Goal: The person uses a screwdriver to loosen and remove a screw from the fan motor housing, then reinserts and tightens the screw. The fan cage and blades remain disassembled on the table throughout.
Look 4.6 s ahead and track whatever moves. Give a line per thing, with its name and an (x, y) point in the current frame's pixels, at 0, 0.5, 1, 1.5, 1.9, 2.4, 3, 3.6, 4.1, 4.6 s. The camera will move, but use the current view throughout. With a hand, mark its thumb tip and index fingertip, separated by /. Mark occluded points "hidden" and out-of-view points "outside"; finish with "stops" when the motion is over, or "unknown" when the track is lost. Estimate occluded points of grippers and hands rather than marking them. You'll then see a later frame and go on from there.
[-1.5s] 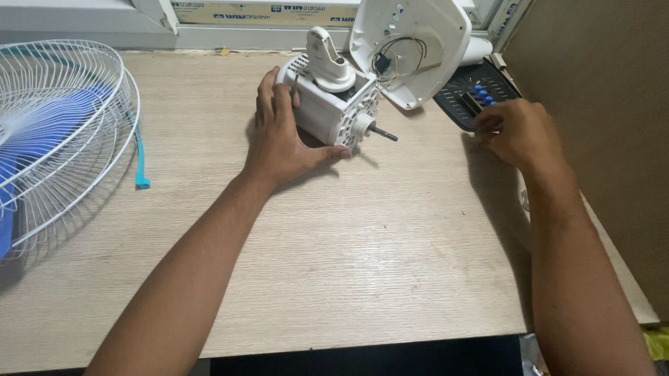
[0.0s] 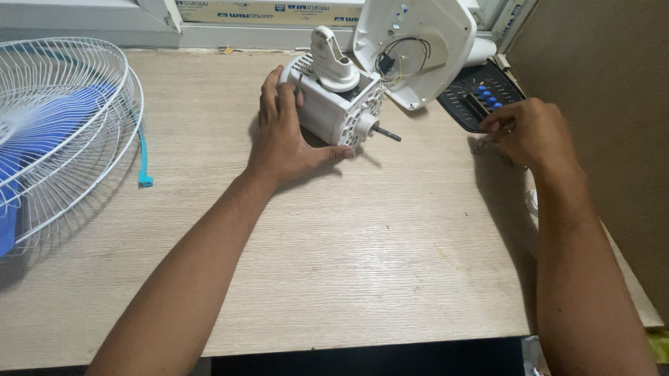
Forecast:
right hand: (492, 140)/(484, 128) (486, 144)/(479, 128) (473, 132)/(471, 124) (466, 138)/(459, 130) (470, 140)/(457, 133) (472, 140)/(461, 131) (472, 130)/(461, 126) (489, 143)/(481, 130) (489, 140)/(478, 126) (429, 137)/(423, 121)

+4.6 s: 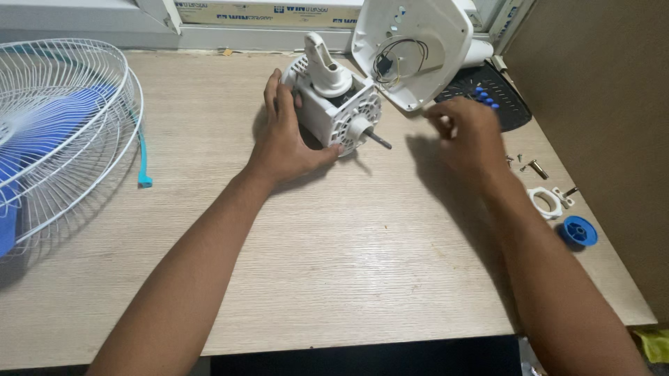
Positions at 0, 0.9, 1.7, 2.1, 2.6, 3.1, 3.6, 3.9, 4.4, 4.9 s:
white fan motor housing: (331, 102) (334, 104) (348, 95) (350, 91) (332, 109) (323, 125) (326, 129) (337, 130) (346, 130) (343, 128)
small green-handled screwdriver: hidden hidden (426, 107) (417, 111) (384, 137) (365, 154) (371, 160) (370, 153) stops
left hand: (342, 153)/(289, 76) (297, 97)/(299, 92) (368, 138)/(321, 71) (340, 124)/(315, 91) (288, 106)/(290, 109) (293, 137)/(280, 105) (300, 137)/(281, 106) (331, 170)/(291, 99) (344, 187)/(295, 92) (345, 168)/(282, 94)
right hand: (426, 138)/(420, 123) (416, 102)/(417, 85) (414, 108)/(418, 84) (404, 117)/(396, 102) (369, 148)/(359, 130) (351, 164)/(339, 144) (363, 161)/(368, 148) (365, 154)/(364, 147) (366, 154)/(368, 147) (371, 147)/(370, 143)

